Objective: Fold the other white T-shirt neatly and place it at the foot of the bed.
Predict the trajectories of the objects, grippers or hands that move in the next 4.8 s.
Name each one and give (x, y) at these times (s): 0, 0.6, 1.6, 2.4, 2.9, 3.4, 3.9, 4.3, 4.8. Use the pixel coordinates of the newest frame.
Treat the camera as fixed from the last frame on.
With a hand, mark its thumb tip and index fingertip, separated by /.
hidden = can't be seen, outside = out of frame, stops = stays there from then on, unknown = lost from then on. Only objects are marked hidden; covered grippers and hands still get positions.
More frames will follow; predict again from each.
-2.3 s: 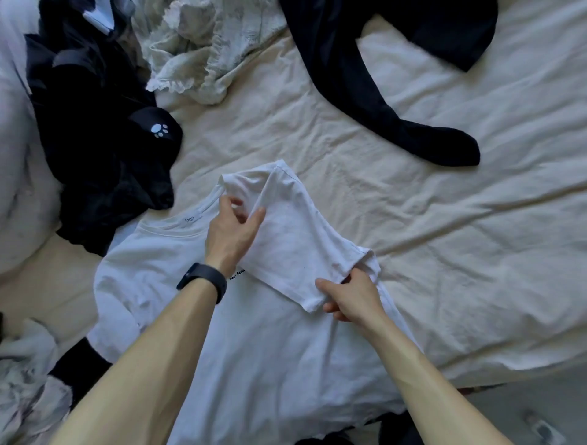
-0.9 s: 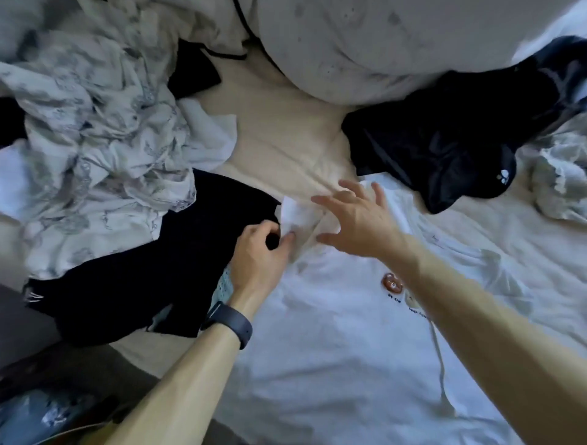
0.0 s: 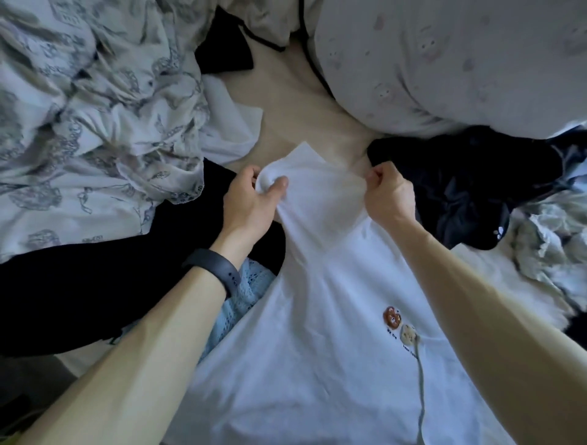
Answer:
white T-shirt with bear print: (335, 339) (321, 334) (369, 389) (343, 371) (344, 379) (344, 379) (348, 390) (344, 401) outside
left hand: (286, 177)/(269, 183) (266, 186)/(242, 201) (338, 367)/(354, 354) (321, 269)/(301, 258) (358, 287)/(368, 250) (357, 326)/(373, 291) (203, 437)/(172, 394) outside/(157, 411) outside
right hand: (375, 174)/(374, 178) (333, 146)/(331, 145) (415, 313)/(409, 288) (357, 207)/(363, 202) (369, 307)/(393, 293) (426, 354)/(447, 348) outside outside outside

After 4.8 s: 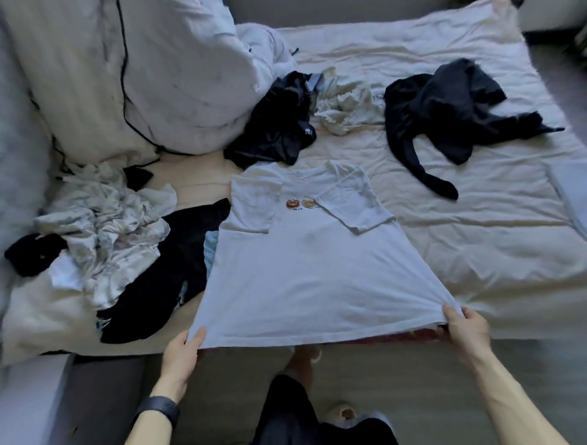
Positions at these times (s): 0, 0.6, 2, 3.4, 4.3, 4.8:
white T-shirt with bear print: (312, 261) (319, 315) (314, 242) (310, 233) stops
left hand: (205, 326)/(208, 331) (182, 399)/(186, 396) (242, 208)/(229, 206) (268, 204)/(257, 196) (281, 251)/(268, 236) (412, 277)/(408, 257)
right hand: (442, 306)/(440, 310) (488, 389)/(486, 392) (382, 201)/(398, 206) (357, 198)/(370, 193) (384, 251)/(387, 235) (428, 252)/(430, 239)

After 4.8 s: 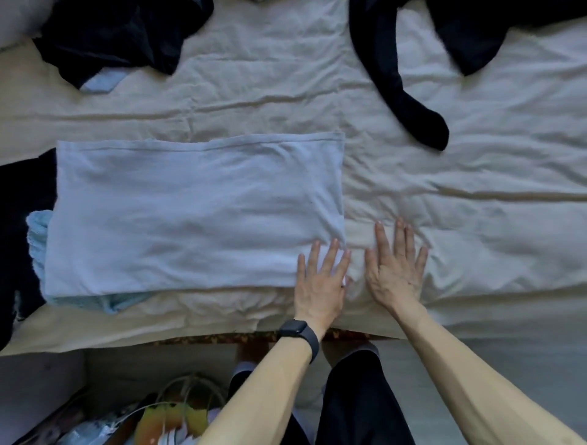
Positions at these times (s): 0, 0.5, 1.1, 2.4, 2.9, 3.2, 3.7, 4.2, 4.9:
white T-shirt with bear print: (197, 216) (193, 216) (187, 215) (148, 234) (160, 229) (159, 216) (161, 221) (150, 215) (165, 296)
left hand: (343, 282)/(343, 250) (282, 239)/(283, 236) (233, 240)/(234, 236) (36, 282)/(45, 287) (45, 281)/(48, 283) (44, 269)/(55, 286) (47, 275)/(52, 286) (39, 288)/(55, 285) (45, 397)/(48, 392)
right hand: (371, 249)/(382, 223) (357, 207)/(356, 212) (297, 173)/(299, 174) (55, 178)/(64, 182) (64, 196)/(61, 187) (178, 266)/(199, 264) (191, 273)/(190, 282) (181, 280)/(177, 288) (208, 366)/(206, 355)

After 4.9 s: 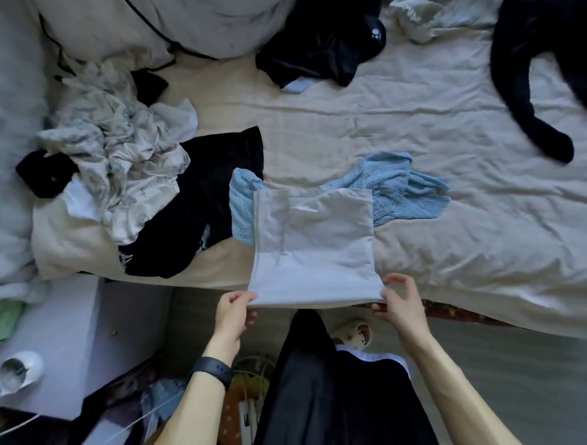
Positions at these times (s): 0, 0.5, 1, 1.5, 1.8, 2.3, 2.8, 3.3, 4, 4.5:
white T-shirt with bear print: (315, 250) (311, 213) (312, 216) (315, 220) (313, 219) (316, 216) outside hidden hidden hidden
left hand: (254, 295)/(251, 294) (262, 195)/(255, 205) (264, 191)/(256, 203) (271, 196)/(253, 203) (273, 203)/(258, 206) (273, 187)/(271, 197) (511, 41)/(467, 71) unknown
right hand: (385, 292)/(383, 283) (367, 189)/(369, 203) (351, 224)/(357, 234) (362, 236)/(366, 245) (358, 203)/(370, 217) (371, 202)/(374, 215) outside unknown

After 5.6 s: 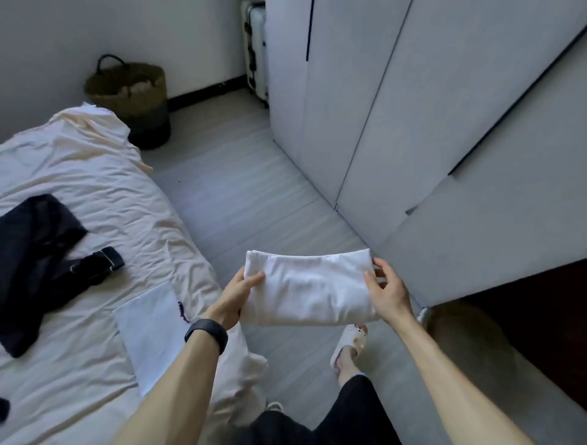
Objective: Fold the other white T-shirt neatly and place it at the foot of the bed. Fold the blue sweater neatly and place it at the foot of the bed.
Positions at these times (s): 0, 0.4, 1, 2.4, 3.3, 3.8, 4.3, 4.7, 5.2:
white T-shirt with bear print: (312, 288) (285, 244) (215, 274) (152, 333) (159, 335) stops
left hand: (267, 273)/(267, 270) (242, 251)/(226, 242) (182, 321)/(177, 321) (145, 389)/(160, 382) (164, 336)/(142, 361) (160, 339)/(141, 363) (145, 377)/(133, 387) (77, 425)/(41, 444) unknown
right hand: (365, 273)/(367, 263) (321, 216)/(318, 208) (211, 222)/(202, 222) (133, 300)/(144, 291) (149, 327)/(126, 331) (147, 329)/(124, 334) (120, 304)/(111, 313) (89, 308)/(57, 321) outside

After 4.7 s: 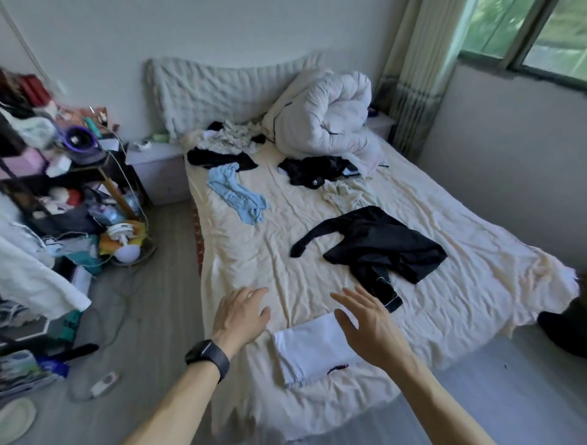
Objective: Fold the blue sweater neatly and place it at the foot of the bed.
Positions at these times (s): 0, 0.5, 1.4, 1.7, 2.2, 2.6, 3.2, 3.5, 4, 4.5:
light blue knit sweater: (237, 194) (237, 194) (237, 194) (237, 194) (237, 194) (237, 194) (237, 194) (235, 194) (220, 126) (217, 99)
left hand: (268, 306)/(265, 288) (112, 223)/(115, 188) outside/(8, 94) (42, 102)/(54, 93) (127, 127)/(136, 122) (170, 157)/(179, 157) (197, 162)/(204, 165) (210, 167)/(220, 167) (227, 128)/(240, 129) (234, 102)/(236, 103)
right hand: (338, 310)/(332, 291) (220, 244)/(224, 213) (64, 112)/(78, 99) (114, 99)/(123, 93) (165, 132)/(172, 133) (188, 167)/(193, 168) (216, 177)/(224, 184) (227, 188)/(232, 194) (244, 109)/(241, 107) (242, 31)/(238, 30)

